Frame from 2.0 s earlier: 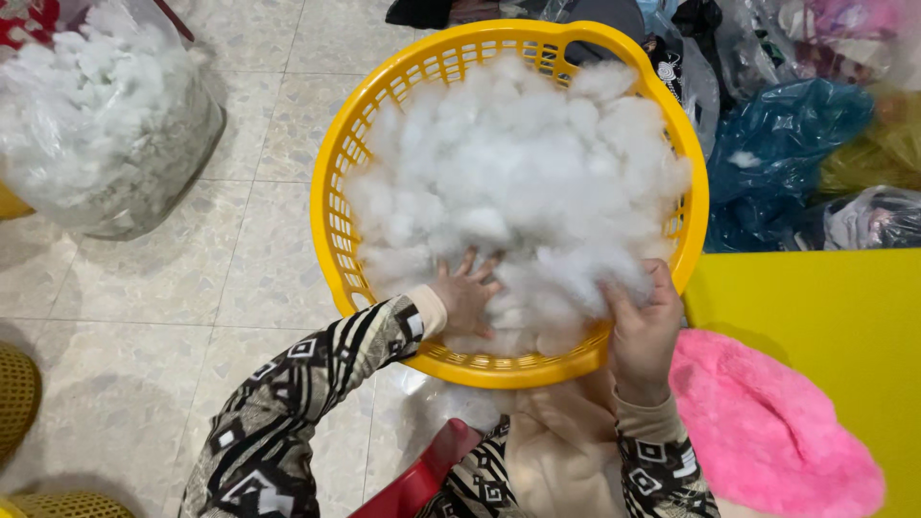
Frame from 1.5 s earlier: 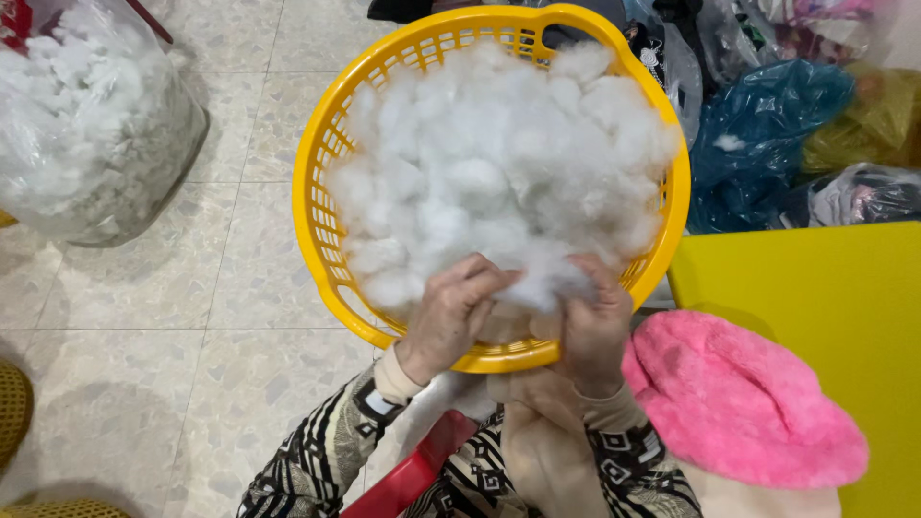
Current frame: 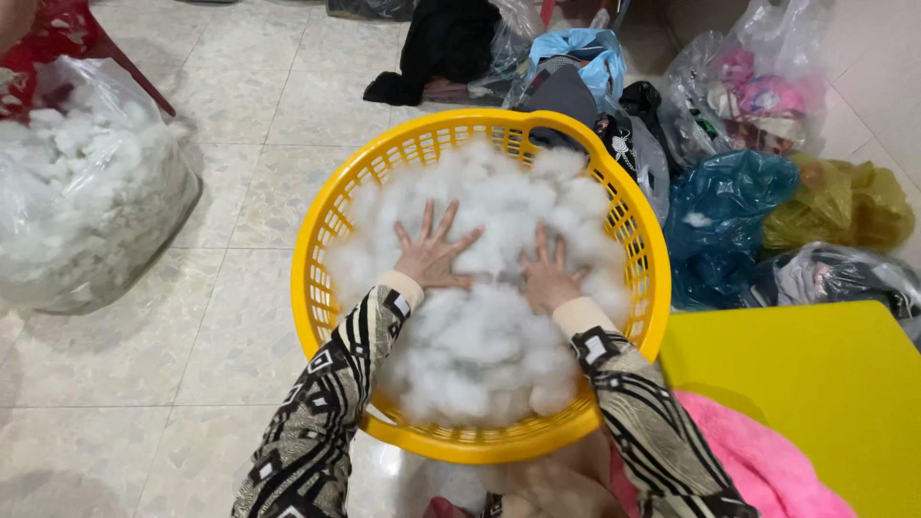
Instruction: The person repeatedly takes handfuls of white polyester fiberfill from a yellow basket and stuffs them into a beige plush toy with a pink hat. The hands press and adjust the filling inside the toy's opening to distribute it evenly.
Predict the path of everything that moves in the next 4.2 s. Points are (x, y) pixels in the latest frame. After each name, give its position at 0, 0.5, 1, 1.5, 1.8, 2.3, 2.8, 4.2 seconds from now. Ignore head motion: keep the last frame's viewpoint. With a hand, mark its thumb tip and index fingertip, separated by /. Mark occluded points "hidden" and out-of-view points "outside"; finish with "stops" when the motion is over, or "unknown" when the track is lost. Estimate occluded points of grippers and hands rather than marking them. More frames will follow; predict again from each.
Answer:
beige plush toy with pink hat: (676, 475) (676, 475) (676, 475) (676, 475) (665, 505) (647, 494) (669, 502) (641, 485)
loose white fiberfill pile: (482, 281) (470, 311) (473, 287) (470, 261) stops
compressed wad of white stuffing: hidden hidden hidden outside outside outside outside (602, 517)
left hand: (472, 290)/(480, 229) (427, 324)/(453, 280) (439, 288)/(452, 233) (564, 413)/(576, 409) outside outside/(555, 512) outside/(559, 488) (575, 492)/(608, 478)
right hand: (517, 294)/(515, 248) (495, 326)/(492, 292) (516, 301)/(520, 221) (674, 503)/(661, 489) outside outside/(599, 500) outside outside/(609, 488)

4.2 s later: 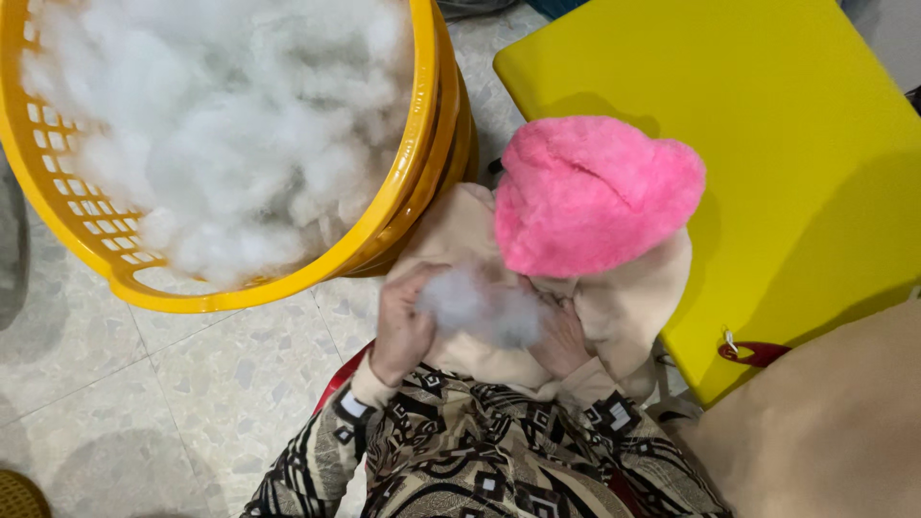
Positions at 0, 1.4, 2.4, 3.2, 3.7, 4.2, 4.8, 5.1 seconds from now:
beige plush toy with pink hat: (554, 259) (537, 286) stops
loose white fiberfill pile: (230, 122) (246, 143) (272, 137) (277, 132) (219, 130) (220, 132) (204, 128) (219, 130)
compressed wad of white stuffing: (489, 307) (476, 354) stops
left hand: (434, 299)/(458, 273) (94, 173)/(81, 158) (299, 223)/(288, 145) (354, 237)/(390, 205) (241, 203)/(220, 168) (263, 324)/(273, 263) (237, 259)/(228, 231) (217, 275)/(185, 230)
right hand: (524, 329)/(527, 274) (308, 153)/(313, 140) (322, 26)/(330, 13) (347, 50)/outside (323, 143)/(322, 85) (340, 126)/(330, 66) (296, 193)/(286, 187) (367, 195)/(342, 183)

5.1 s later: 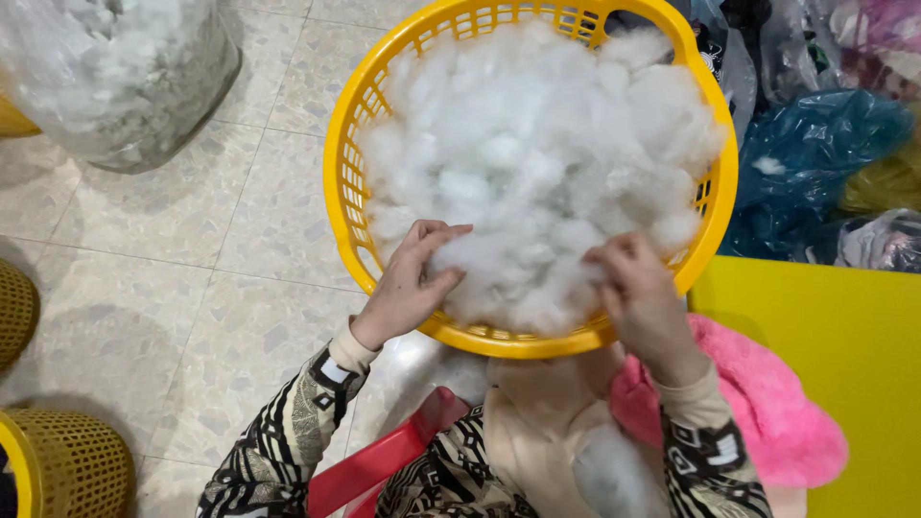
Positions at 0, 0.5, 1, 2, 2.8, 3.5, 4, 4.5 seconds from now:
beige plush toy with pink hat: (655, 439) (655, 439) (655, 439) (655, 439) (655, 439) (672, 425) (662, 417) (672, 440)
loose white fiberfill pile: (532, 173) (521, 168) (535, 179) (498, 228) (591, 213) stops
compressed wad of white stuffing: (616, 472) (616, 472) (616, 472) (616, 472) (616, 472) (627, 467) (681, 487) outside
left hand: (457, 274)/(467, 230) (480, 283)/(480, 266) (473, 292)/(478, 206) (469, 252)/(500, 227) (529, 233)/(573, 146) outside/(652, 421) (610, 490)/(632, 402) (667, 491)/(690, 431)
right hand: (608, 288)/(597, 268) (523, 300)/(517, 257) (626, 238)/(662, 177) (525, 242)/(517, 229) (751, 261)/(749, 209) (636, 487)/(639, 464) outside (697, 487)/(690, 460)

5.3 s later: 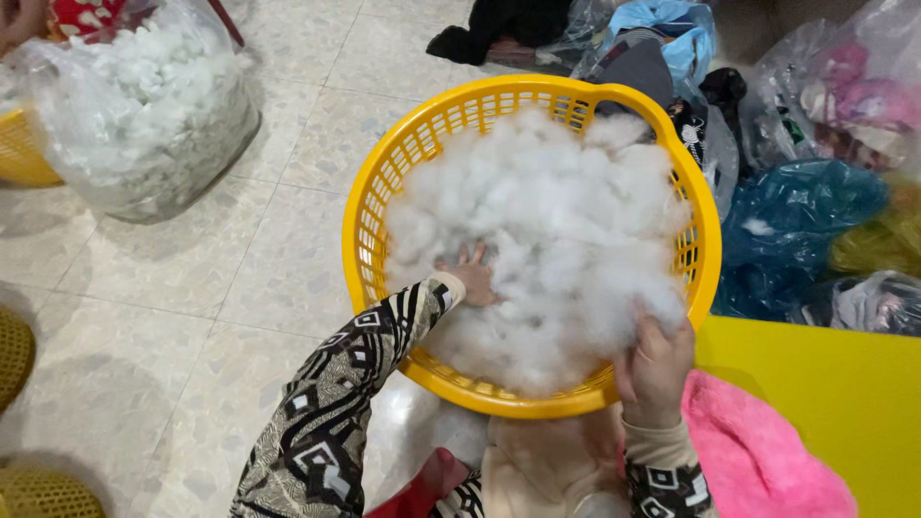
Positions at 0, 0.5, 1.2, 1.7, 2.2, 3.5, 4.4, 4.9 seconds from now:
loose white fiberfill pile: (535, 245) (523, 233) (519, 233) (508, 257) (519, 258) (512, 254) (522, 247) (506, 263)
left hand: (508, 306)/(498, 259) (530, 346)/(526, 268) (544, 266)/(544, 184) (517, 300)/(532, 254) (518, 281)/(540, 210) (471, 276)/(465, 260) (498, 261)/(481, 196) (488, 300)/(519, 259)
right hand: (633, 306)/(644, 279) (566, 316)/(584, 275) (679, 272)/(713, 242) (551, 259)/(551, 233) (611, 251)/(619, 240) (570, 326)/(573, 277) (660, 247)/(676, 231) (533, 302)/(563, 256)

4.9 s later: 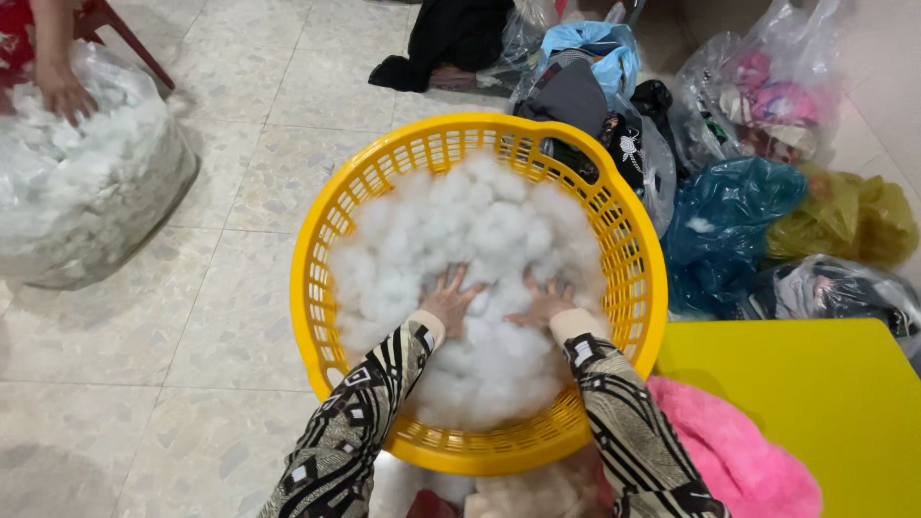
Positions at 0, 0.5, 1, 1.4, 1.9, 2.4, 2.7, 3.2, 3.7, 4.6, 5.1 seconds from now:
beige plush toy with pink hat: (691, 468) (691, 468) (691, 468) (648, 513) (653, 510) outside outside outside outside stops
loose white fiberfill pile: (472, 288) (464, 286) (502, 284) stops
compressed wad of white stuffing: outside outside outside outside outside outside outside outside outside outside (492, 439)
left hand: (459, 328)/(485, 281) (447, 330)/(472, 289) (537, 366)/(554, 318) outside/(604, 512) outside/(561, 496) outside/(628, 480) outside/(647, 513) outside outside/(602, 501) outside/(608, 421) (493, 442)/(477, 346)
right hand: (504, 324)/(529, 272) (523, 336)/(520, 276) outside outside outside outside outside outside outside outside/(627, 480) (526, 421)/(531, 377)

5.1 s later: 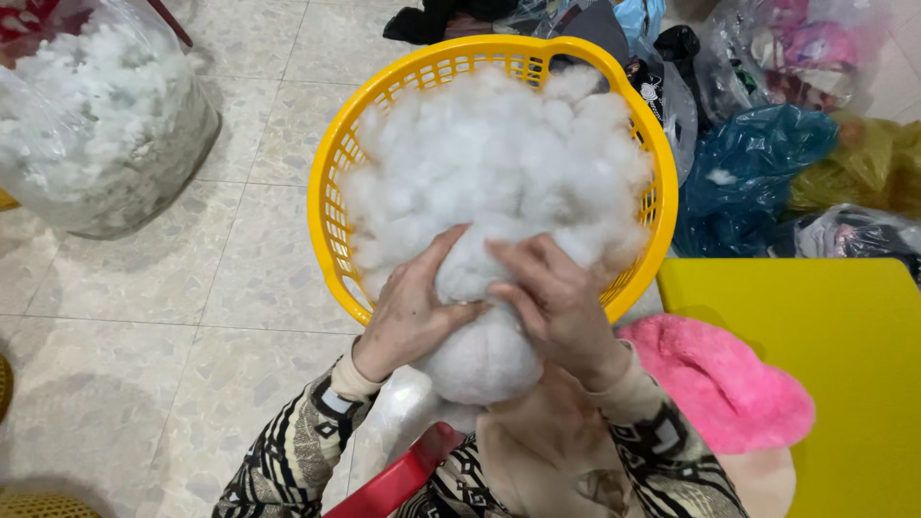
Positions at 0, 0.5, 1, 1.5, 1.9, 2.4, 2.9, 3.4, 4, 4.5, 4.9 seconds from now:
loose white fiberfill pile: (492, 173) (481, 188) (488, 190) (481, 176) (481, 176) (481, 176) (481, 176) (492, 191) (487, 169) stops
compressed wad of white stuffing: (479, 317) (454, 326) (455, 279) (466, 258) (490, 271) (482, 288) (498, 308) (527, 298) (497, 275) (525, 285) (536, 293)
left hand: (477, 306)/(464, 228) (441, 303)/(435, 253) (425, 278)/(370, 225) (424, 295)/(417, 255) (463, 274)/(448, 236) (470, 233)/(462, 231) (273, 111)/(284, 128) (468, 195)/(472, 160) (504, 299)/(507, 231) (507, 293)/(508, 281) (489, 295)/(496, 292)
right hand: (505, 287)/(508, 245) (609, 137)/(613, 136) (534, 239)/(538, 180) (433, 322)/(519, 225) (524, 285)/(515, 237) (527, 291)/(497, 250) (550, 317)/(528, 282) (562, 300)/(593, 257) (525, 288)/(520, 271) (553, 266)/(555, 259) (587, 242)/(585, 239)

